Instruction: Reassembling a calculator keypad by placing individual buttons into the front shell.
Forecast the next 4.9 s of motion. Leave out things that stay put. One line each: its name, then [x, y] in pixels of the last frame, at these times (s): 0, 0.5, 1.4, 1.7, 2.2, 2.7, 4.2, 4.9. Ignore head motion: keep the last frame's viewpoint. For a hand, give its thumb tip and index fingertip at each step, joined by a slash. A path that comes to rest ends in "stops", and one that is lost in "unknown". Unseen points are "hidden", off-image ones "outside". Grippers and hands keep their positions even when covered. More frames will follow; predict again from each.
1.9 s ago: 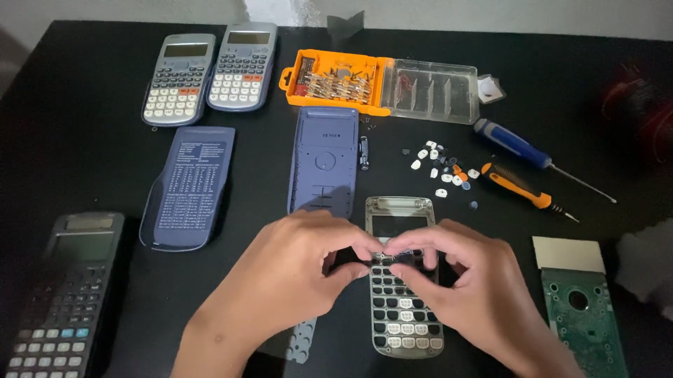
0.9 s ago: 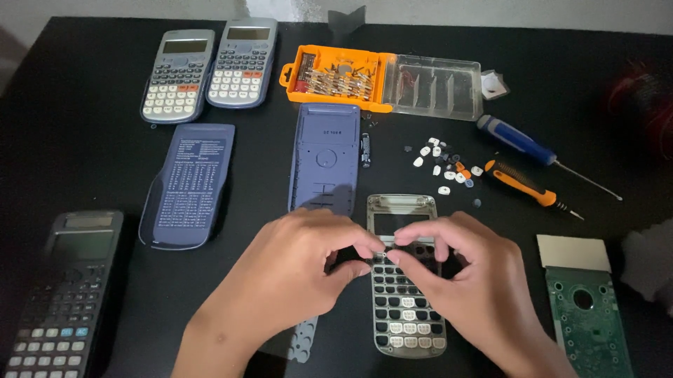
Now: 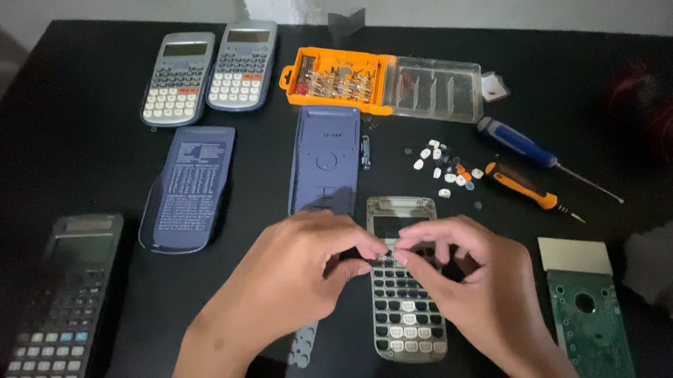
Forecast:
left hand: [364, 264]/[382, 257] [365, 264]/[385, 256] [358, 278]/[384, 272] [336, 262]/[375, 249] [378, 293]/[379, 284] [377, 298]/[378, 290] [384, 299]/[381, 271] [382, 296]/[389, 258]
right hand: [399, 258]/[400, 239] [416, 245]/[416, 239] [428, 236]/[426, 231] [431, 236]/[427, 228] [431, 234]/[429, 226] [521, 189]/[531, 181] [491, 208]/[472, 181] [474, 215]/[476, 195]

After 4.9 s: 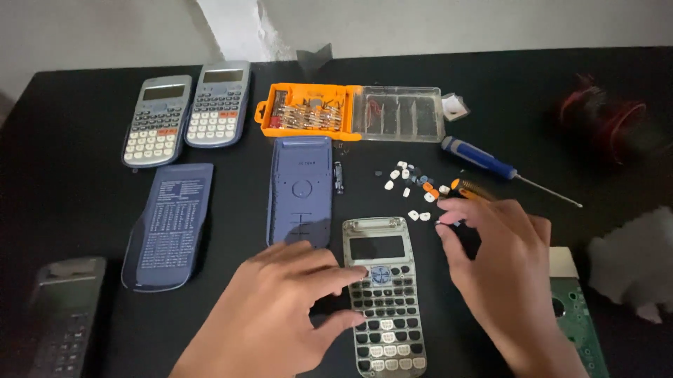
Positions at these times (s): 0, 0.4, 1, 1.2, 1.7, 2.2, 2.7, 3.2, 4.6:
small black calculator button: hidden hidden hidden [428, 222] [397, 262] [398, 269] [399, 270] [369, 288] [372, 281]
left hand: [360, 317]/[364, 278] [351, 307]/[354, 270] [349, 299]/[354, 268] [353, 288]/[356, 260] [380, 258]/[391, 254] [383, 261]/[392, 259] [390, 270]/[393, 271] [364, 293]/[364, 287] [365, 283]/[371, 275]
right hand: [444, 230]/[443, 211] [441, 234]/[437, 218] [430, 246]/[421, 226] [436, 230]/[433, 225] [406, 267]/[414, 244] [403, 266]/[401, 255] [407, 268]/[412, 253] [447, 235]/[449, 225] [402, 309]/[403, 285]

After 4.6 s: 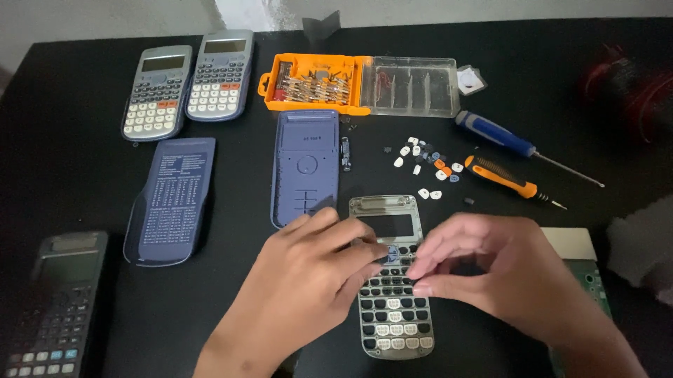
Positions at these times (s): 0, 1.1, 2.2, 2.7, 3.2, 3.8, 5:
small black calculator button: hidden hidden hidden [437, 218] [400, 264] [373, 278] hidden
left hand: [375, 265]/[382, 256] [373, 261]/[373, 263] [367, 255]/[374, 261] [356, 249]/[373, 255] [348, 245]/[363, 249] [348, 242]/[356, 251] [377, 274]/[381, 257]
right hand: [412, 292]/[414, 268] [405, 282]/[407, 267] [424, 162]/[416, 135] [445, 224]/[465, 182] [406, 271]/[418, 227] [380, 289]/[377, 263] [444, 230]/[450, 221]

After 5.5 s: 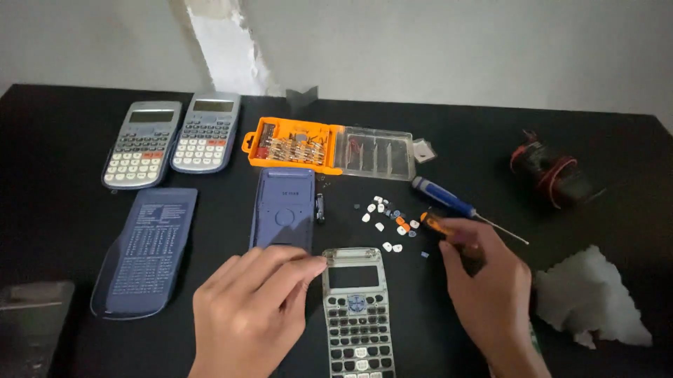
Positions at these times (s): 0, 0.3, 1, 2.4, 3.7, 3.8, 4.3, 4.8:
left hand: [306, 263]/[319, 266] [311, 270]/[319, 265] [316, 273]/[327, 271] [322, 278]/[333, 282] [341, 299]/[349, 302] [343, 303]/[349, 301] [324, 283]/[328, 281] [319, 303]/[322, 292]
right hand: [447, 247]/[443, 221] [408, 219]/[404, 196] [402, 219]/[401, 204] [398, 206]/[397, 206] [401, 291]/[393, 267] [401, 288]/[391, 271] [404, 284]/[398, 269] [414, 284]/[406, 267]

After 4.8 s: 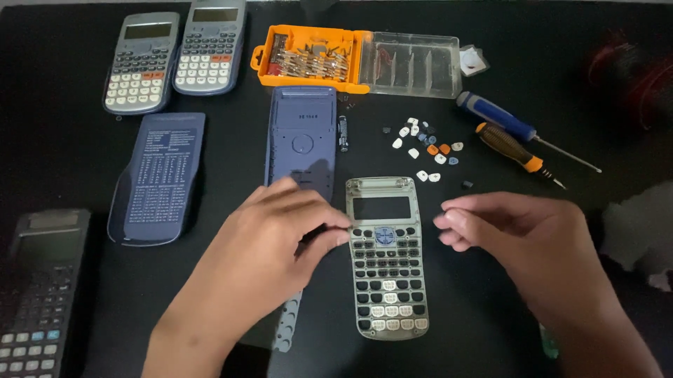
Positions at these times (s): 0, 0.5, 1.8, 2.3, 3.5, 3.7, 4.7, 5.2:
small black calculator button: [440, 215] hidden [431, 203] stops
white calculator button: [423, 175] [423, 175] [422, 166] [431, 196] [409, 252] [408, 253] [371, 289] [384, 289]
white calculator button: [434, 177] [434, 177] [439, 162] hidden hidden hidden hidden hidden
left hand: [344, 241]/[347, 229] [326, 276]/[344, 271] [336, 266]/[333, 264] [332, 229]/[338, 224] [401, 232]/[407, 246] [405, 243]/[400, 248] [362, 286]/[371, 287] [357, 306]/[377, 299]
right hand: [456, 222]/[446, 204] [440, 258]/[431, 241] [441, 202]/[413, 179] [434, 197]/[432, 189] [413, 251]/[409, 214] [417, 260]/[423, 213] [419, 228]/[431, 211] [424, 224]/[433, 205]

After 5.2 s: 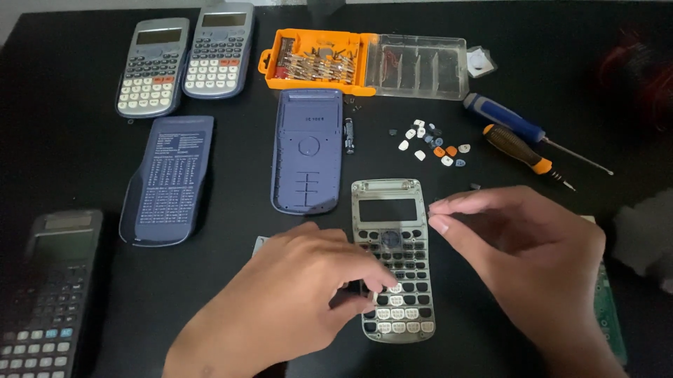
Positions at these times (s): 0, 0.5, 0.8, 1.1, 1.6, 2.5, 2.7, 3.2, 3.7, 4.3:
white calculator button: [394, 288] [396, 289] [396, 299] [385, 312] [386, 316] [384, 315] [385, 314] hidden hidden hidden
white calculator button: hidden hidden hidden hidden hidden hidden hidden [443, 206] [430, 248] [445, 276]
left hand: [367, 304]/[388, 297] [374, 319]/[395, 294] [378, 319]/[391, 314] [382, 323]/[385, 320] [376, 277]/[391, 267] [375, 316]/[377, 325] [375, 318]/[377, 322] [374, 304]/[373, 314] [435, 261]/[437, 246] [450, 291]/[460, 276]
right hand: [435, 223]/[443, 204] [436, 218]/[448, 203] [438, 218]/[450, 204] [439, 215]/[452, 207] [453, 213]/[469, 198] [448, 210]/[460, 197] [448, 209]/[461, 201] [452, 215]/[458, 204] [434, 256]/[444, 218] [428, 287]/[442, 246]

